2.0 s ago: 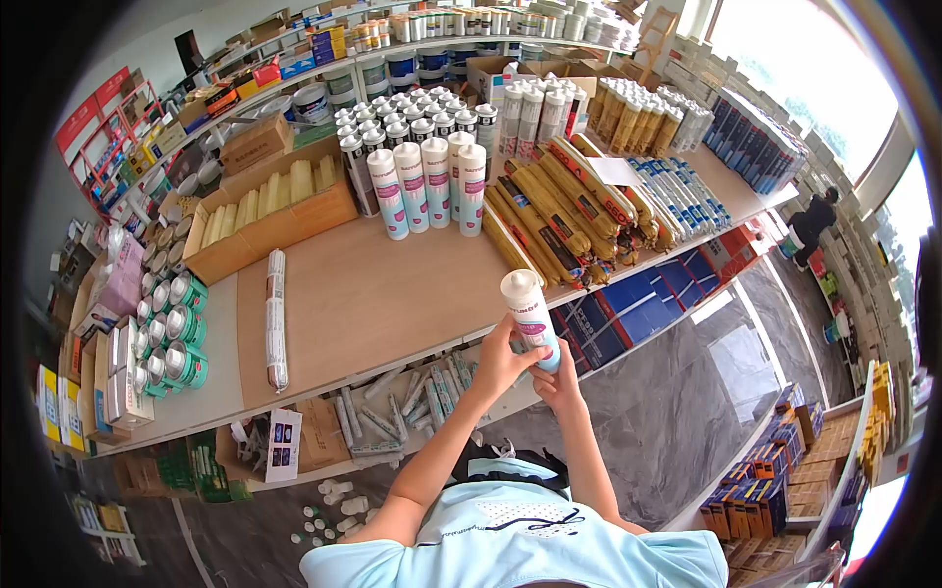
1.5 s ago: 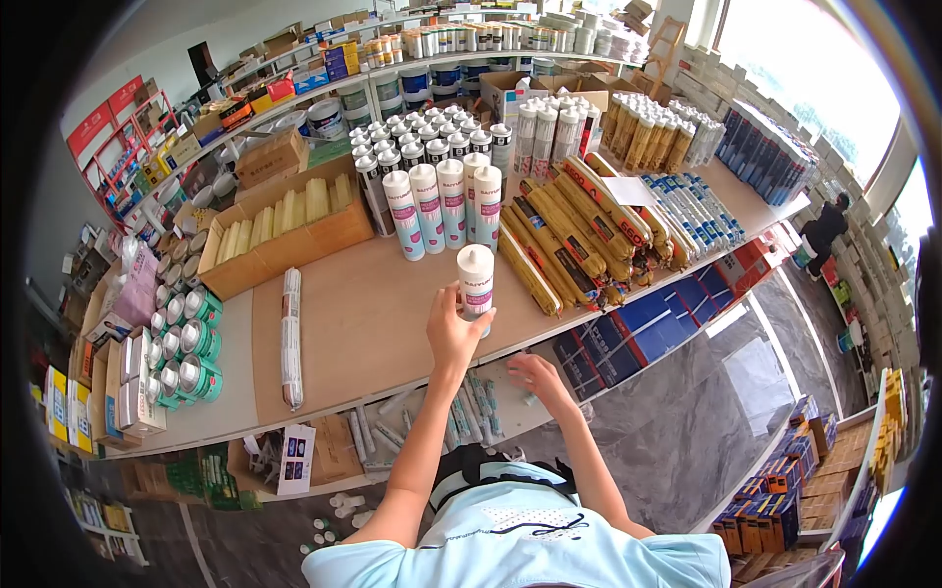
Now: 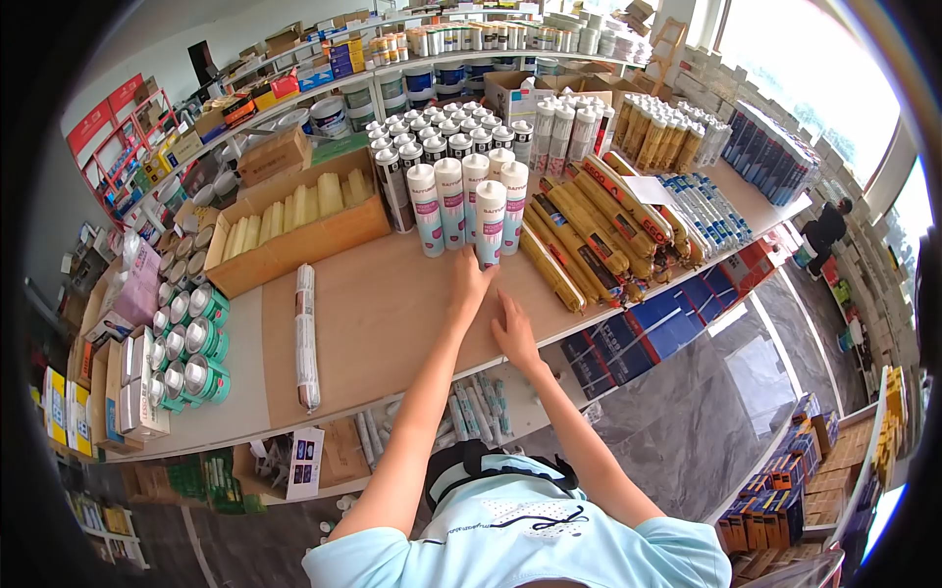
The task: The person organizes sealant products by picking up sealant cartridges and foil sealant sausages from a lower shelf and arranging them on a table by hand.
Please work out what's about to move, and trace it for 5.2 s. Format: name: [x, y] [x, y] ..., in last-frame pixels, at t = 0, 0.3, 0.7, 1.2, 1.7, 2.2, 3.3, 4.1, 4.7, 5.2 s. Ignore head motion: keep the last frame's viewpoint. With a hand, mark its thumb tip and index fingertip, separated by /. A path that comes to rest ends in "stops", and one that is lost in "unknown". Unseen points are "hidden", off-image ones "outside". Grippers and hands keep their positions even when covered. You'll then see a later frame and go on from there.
white and pale blue sealant cartridge with pink label: hidden hidden hidden hidden hidden [541, 375] [541, 375] [545, 374] [551, 381] [588, 388]
left hand: [498, 267]/[477, 249] [494, 255]/[474, 239] [495, 250]/[473, 235] [493, 253]/[472, 237] [491, 309]/[481, 286] [565, 392]/[571, 374] [553, 426]/[558, 418] [541, 384]/[542, 369] [546, 383]/[544, 373] [578, 390]/[571, 382]
right hand: [495, 322]/[502, 290] [492, 324]/[491, 300] [491, 323]/[492, 305] [492, 324]/[491, 305] [509, 356]/[516, 320] [568, 430]/[585, 401] [593, 443]/[606, 436] [559, 415]/[571, 406] [559, 428]/[573, 419] [582, 421]/[590, 420]

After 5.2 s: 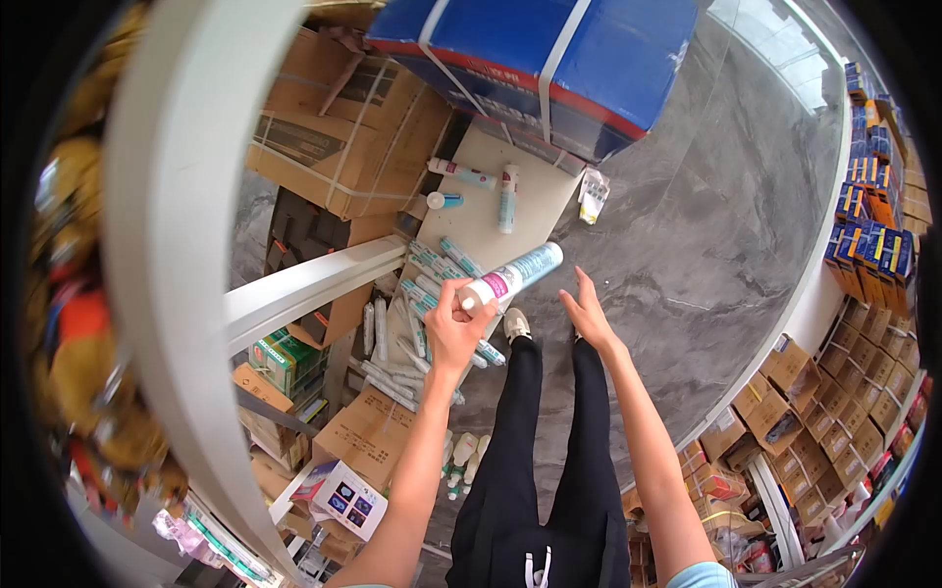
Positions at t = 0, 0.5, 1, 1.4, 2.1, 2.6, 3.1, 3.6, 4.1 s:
white and pale blue sealant cartridge with pink label: [511, 276] [527, 388] outside outside outside outside outside outside [175, 555]
left hand: [492, 300]/[472, 285] [491, 454]/[456, 423] outside outside outside unknown
right hand: [560, 293]/[577, 267] [607, 345]/[602, 319] [645, 473]/[618, 464] outside/[482, 586] outside [227, 539]/[245, 538] [233, 557]/[220, 544] [248, 569]/[217, 552] [236, 556]/[204, 544]

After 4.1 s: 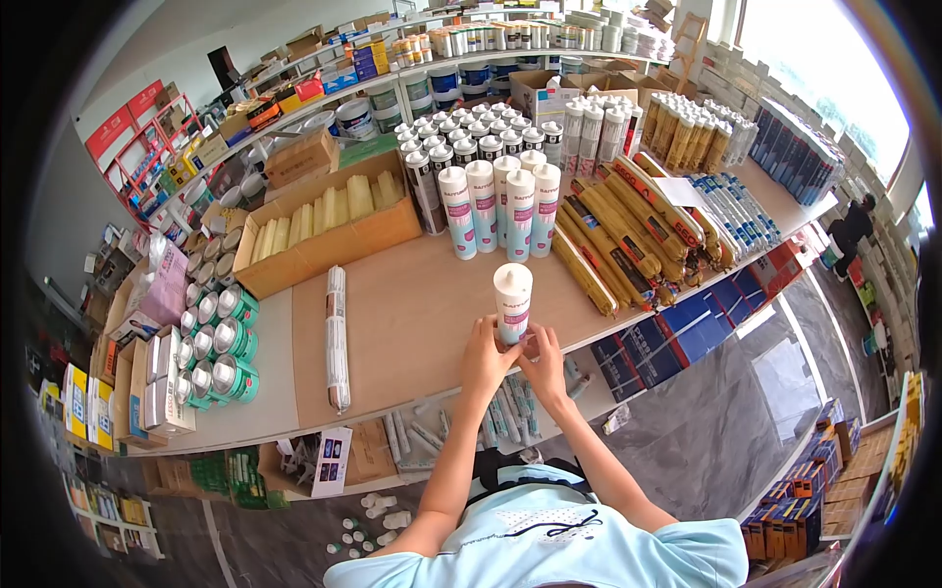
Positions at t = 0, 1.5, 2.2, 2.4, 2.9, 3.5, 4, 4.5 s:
white and pale blue sealant cartridge with pink label: [512, 304] [492, 217] stops
left hand: [520, 344]/[501, 320] [504, 256]/[485, 246] [502, 264]/[473, 242] [501, 282]/[474, 259] [563, 361]/[565, 340] [620, 414]/[626, 395] [591, 420]/[594, 405] [578, 415]/[576, 404]
right hand: [517, 353]/[526, 327] [496, 287]/[510, 258] [499, 287]/[510, 260] [504, 299]/[507, 269] [566, 370]/[585, 335] [621, 428]/[646, 406] [613, 440]/[630, 420] [589, 431]/[602, 416]

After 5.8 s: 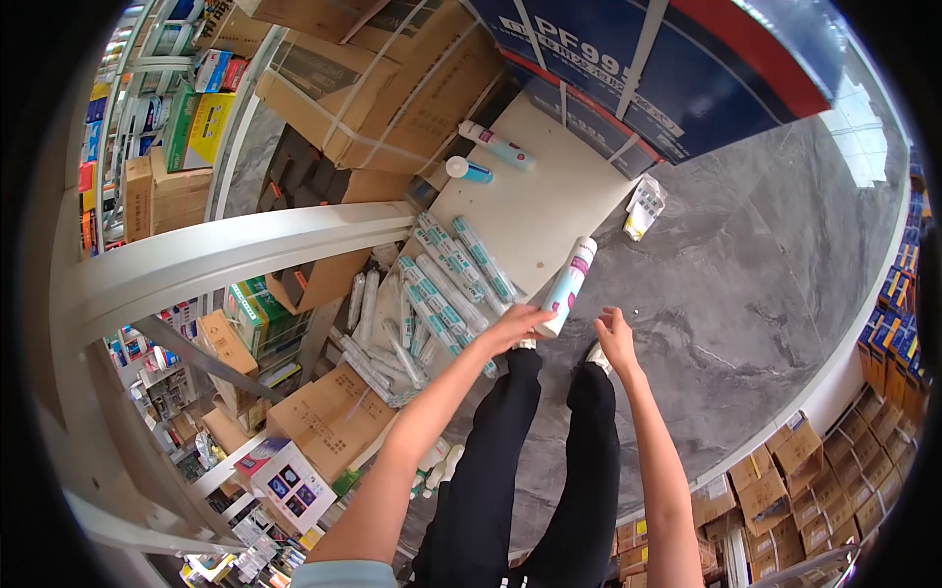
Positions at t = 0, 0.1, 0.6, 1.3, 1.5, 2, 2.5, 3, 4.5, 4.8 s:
white and pale blue sealant cartridge with pink label: [567, 287] [568, 308] [539, 427] hidden hidden hidden hidden hidden hidden hidden
left hand: [553, 313]/[554, 320] [552, 344]/[557, 343] [499, 510]/[520, 473] unknown
right hand: [596, 321]/[606, 308] [599, 331]/[608, 319] [594, 393]/[566, 381] unknown

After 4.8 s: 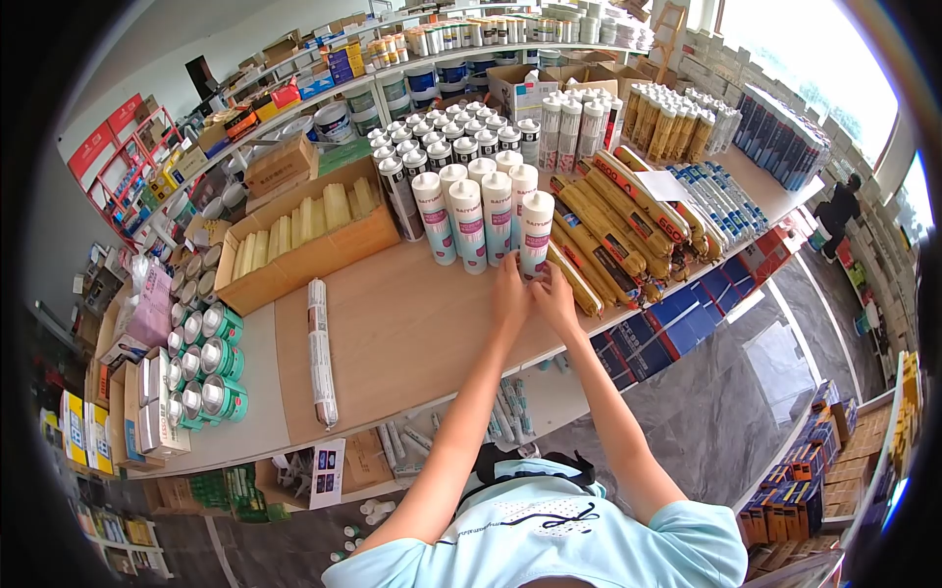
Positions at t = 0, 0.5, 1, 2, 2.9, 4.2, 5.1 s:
white and pale blue sealant cartridge with pink label: [434, 219] [434, 219] [434, 219] [433, 235] [488, 242] [494, 235] [478, 234]
left hand: [537, 276]/[517, 254] [532, 270]/[509, 247] [518, 275]/[502, 257] [452, 262]/[436, 252] [498, 279]/[480, 259] [496, 278]/[477, 259] [609, 404]/[610, 377]
right hand: [533, 283]/[543, 260] [517, 280]/[533, 256] [519, 289]/[532, 268] [471, 307]/[470, 291] [494, 291]/[503, 270] [510, 297]/[503, 280] [633, 396]/[641, 384]

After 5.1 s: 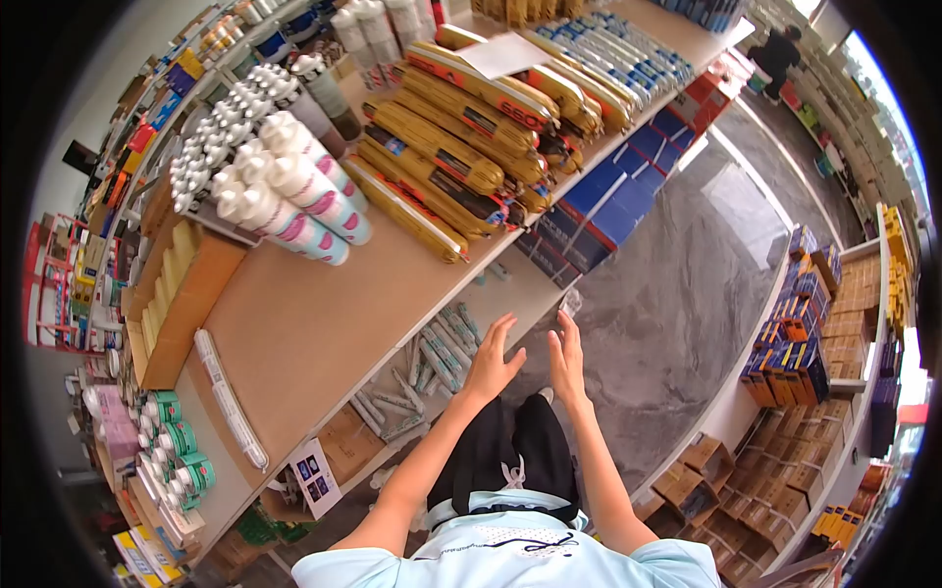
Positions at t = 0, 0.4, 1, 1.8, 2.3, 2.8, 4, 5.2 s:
white sealant cartridge with bright blue label: hidden [483, 272] [483, 272] [485, 273] [512, 297] [535, 330] [507, 363] [294, 334]
left hand: [523, 351]/[514, 319] [520, 337]/[516, 316] [498, 312]/[497, 297] [486, 278]/[476, 266] [500, 308]/[493, 293] [528, 337]/[529, 314] [504, 366]/[490, 329] [328, 338]/[288, 306]
right hand: [551, 335]/[560, 312] [550, 336]/[561, 318] [527, 318]/[539, 303] [510, 311]/[520, 301] [531, 321]/[528, 327] [556, 332]/[546, 334] [601, 385]/[594, 373] [361, 342]/[359, 312]

